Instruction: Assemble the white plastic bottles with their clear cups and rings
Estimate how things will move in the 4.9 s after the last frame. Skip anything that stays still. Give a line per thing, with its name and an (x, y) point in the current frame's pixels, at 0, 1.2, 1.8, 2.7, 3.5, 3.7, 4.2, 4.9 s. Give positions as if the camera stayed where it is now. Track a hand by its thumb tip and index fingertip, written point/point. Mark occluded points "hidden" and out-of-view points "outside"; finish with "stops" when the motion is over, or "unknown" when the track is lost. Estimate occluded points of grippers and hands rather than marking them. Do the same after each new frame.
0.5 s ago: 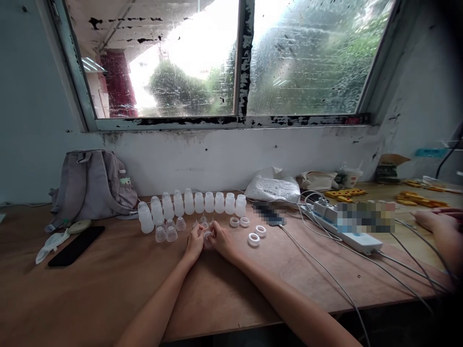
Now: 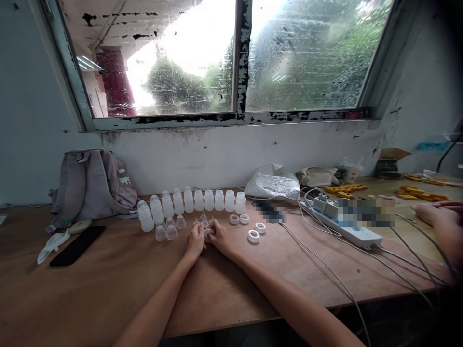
white plastic bottle: (199, 200) (199, 200) (199, 200) (197, 203) (204, 229) stops
white screw ring: (208, 232) (211, 228) (208, 230) (188, 219) (194, 222) (194, 222) (196, 223) (194, 226)
clear silicone nipple: (205, 232) (208, 230) (205, 231) (183, 219) hidden hidden hidden hidden
left hand: (203, 225)/(207, 230) (208, 225)/(207, 225) (207, 226)/(205, 228) (185, 215)/(187, 217) (190, 216)/(191, 221) (191, 216)/(192, 220) (193, 217)/(193, 220) (191, 217)/(192, 226)
right hand: (212, 234)/(211, 231) (214, 230)/(212, 227) (211, 231)/(210, 227) (200, 201)/(199, 199) (205, 237)/(206, 223) (205, 237)/(206, 225) (208, 234)/(206, 221) (207, 236)/(203, 223)

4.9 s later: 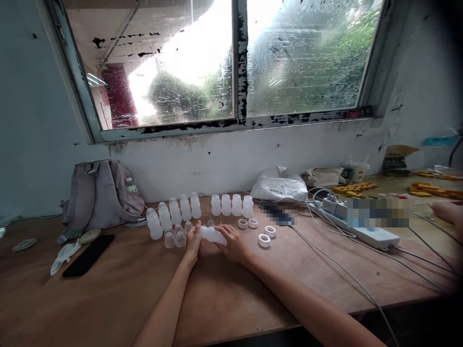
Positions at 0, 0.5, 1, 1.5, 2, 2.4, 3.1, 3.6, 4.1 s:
white plastic bottle: (216, 236) (220, 234) (219, 235) (218, 250) (214, 251) (217, 245) (223, 227) (227, 228) (223, 234)
white screw ring: (204, 232) (208, 228) (208, 230) (208, 241) (205, 242) (206, 235) (212, 218) (213, 227) (209, 235)
clear cup cap: (180, 239) (180, 239) (180, 239) (180, 239) (180, 239) (180, 239) (191, 232) (199, 226) (204, 235)
clear silicone nipple: hidden (203, 226) (203, 228) hidden hidden hidden (208, 214) (208, 227) (205, 235)
left hand: (200, 223)/(202, 232) (202, 226)/(200, 221) (202, 226)/(199, 222) (207, 229)/(202, 227) (205, 231)/(204, 233) (203, 225)/(200, 219) (188, 232)/(185, 233) (195, 219)/(198, 225) (199, 225)/(202, 234)
right hand: (218, 242)/(213, 229) (220, 239)/(218, 226) (221, 240)/(218, 227) (212, 248)/(214, 242) (209, 254)/(212, 240) (213, 241)/(214, 235) (226, 226)/(223, 222) (232, 221)/(229, 223) (229, 228)/(228, 228)

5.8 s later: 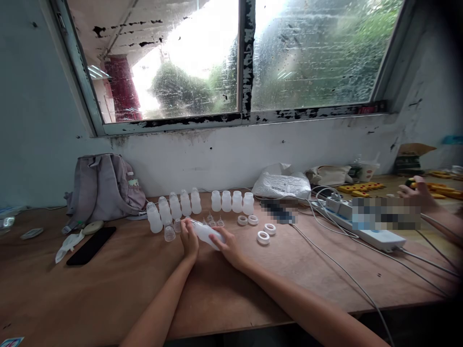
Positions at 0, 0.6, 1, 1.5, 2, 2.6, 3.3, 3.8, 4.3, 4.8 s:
white plastic bottle: (211, 237) (209, 234) (208, 235) (205, 198) stops
white screw ring: (200, 229) (208, 223) (206, 221) (206, 191) stops
white screw ring: (242, 220) (242, 220) (242, 220) hidden hidden hidden hidden hidden (228, 225) (222, 221)
clear cup cap: (195, 227) (207, 217) (205, 214) hidden hidden (204, 189) stops
clear silicone nipple: (205, 227) (207, 217) hidden hidden hidden hidden hidden hidden hidden hidden
clear silicone nipple: (205, 225) (205, 225) (205, 225) (205, 225) (205, 225) (205, 225) (205, 225) (205, 225) (205, 225) (219, 236)
left hand: (186, 221)/(192, 223) (199, 223)/(206, 220) (186, 218)/(191, 217) (192, 226)/(194, 226) (199, 230)/(201, 230) (202, 231)/(203, 223) (209, 235)/(207, 225) (209, 234)/(207, 223) (210, 233)/(209, 222) (221, 242)/(224, 238)
right hand: (212, 236)/(211, 230) (207, 241)/(208, 222) (201, 219)/(205, 213) (204, 190)/(205, 184) (204, 192)/(205, 187) (209, 194)/(206, 186) (233, 226)/(231, 219) (235, 225)/(236, 223) (228, 228)/(226, 221) (224, 225)/(225, 212)

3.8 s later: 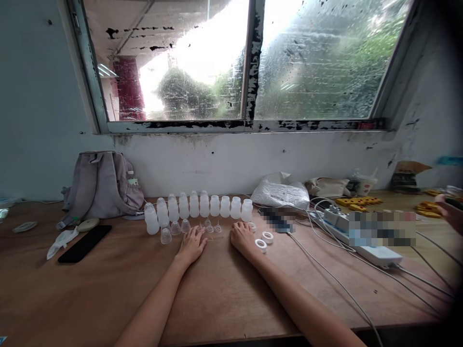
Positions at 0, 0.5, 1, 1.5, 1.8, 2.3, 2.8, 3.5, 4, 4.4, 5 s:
white screw ring: hidden (226, 231) (220, 226) (221, 236) (221, 238) (219, 238) (219, 236) (219, 236) (218, 239) (211, 233) (199, 226)
clear silicone nipple: (205, 229) (205, 229) (215, 242) (216, 239) (217, 240) (215, 239) (214, 238) (214, 237) (213, 239) (206, 233) (193, 228)
left hand: (206, 239)/(205, 228) (207, 237)/(207, 226) (218, 247)/(221, 244) (218, 245)/(220, 242) (217, 243)/(222, 236) (217, 243)/(221, 232) (211, 248)/(219, 232) (214, 233)/(214, 231) (216, 236)/(218, 237) (209, 230)/(209, 229) (196, 224)/(196, 225)
right hand: (233, 231)/(233, 229) (225, 233)/(224, 227) (222, 231)/(224, 217) (220, 247)/(216, 230) (220, 247)/(215, 231) (220, 239)/(217, 232) (219, 239)/(216, 231) (221, 237)/(218, 233) (220, 239)/(218, 236) (219, 233)/(217, 227) (219, 205)/(218, 203)

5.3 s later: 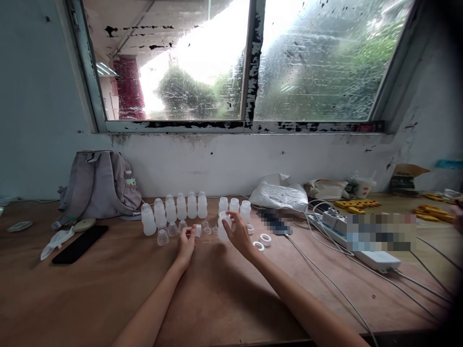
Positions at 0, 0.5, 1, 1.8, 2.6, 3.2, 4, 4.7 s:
white plastic bottle: (224, 227) (216, 237) (216, 239) (217, 239) (220, 248) (215, 244) (220, 242) (218, 242)
white screw ring: (198, 230) (202, 231) (204, 233) (205, 233) (208, 235) (205, 238) (211, 228) (208, 230)
clear silicone nipple: (193, 230) (197, 231) (199, 232) (200, 231) (204, 230) (198, 232) (207, 223) (202, 225)
left hand: (195, 227)/(195, 229) (198, 228)/(198, 227) (199, 229)/(200, 228) (200, 230)/(197, 223) (203, 231)/(206, 226) (205, 232)/(209, 235) (178, 232)/(184, 218) (184, 221)/(185, 222)
right hand: (226, 220)/(225, 214) (214, 245)/(216, 231) (213, 246)/(213, 231) (214, 246)/(214, 231) (215, 238)/(212, 238) (210, 250)/(212, 238) (215, 237)/(218, 233) (214, 241)/(215, 232)

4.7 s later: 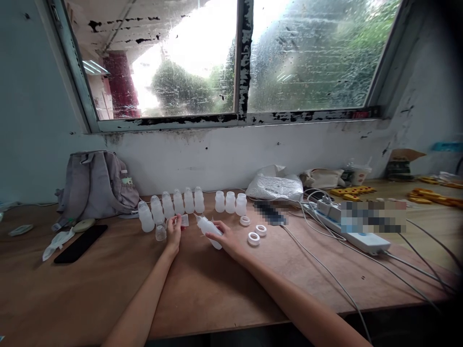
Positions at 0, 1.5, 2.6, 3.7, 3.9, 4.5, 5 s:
white plastic bottle: (213, 234) (209, 244) (210, 246) (215, 228) (214, 228) (211, 202) (208, 202)
white screw ring: (203, 224) (197, 236) (198, 238) (215, 216) (214, 215) (212, 191) (208, 193)
clear cup cap: (184, 221) (192, 233) (194, 234) (214, 211) (213, 211) (212, 187) (208, 190)
clear silicone nipple: (198, 219) (192, 233) (194, 234) (214, 211) (214, 211) hidden hidden
left hand: (180, 216)/(182, 217) (186, 225)/(192, 231) (185, 227)/(192, 230) (180, 219)/(180, 218) (179, 220)/(180, 219) (184, 224)/(187, 223) (188, 228)/(192, 227)
right hand: (209, 233)/(211, 225) (204, 247)/(204, 237) (204, 250)/(204, 237) (213, 233)/(217, 219) (212, 233)/(217, 214) (211, 190)/(212, 186) (208, 192)/(209, 187)

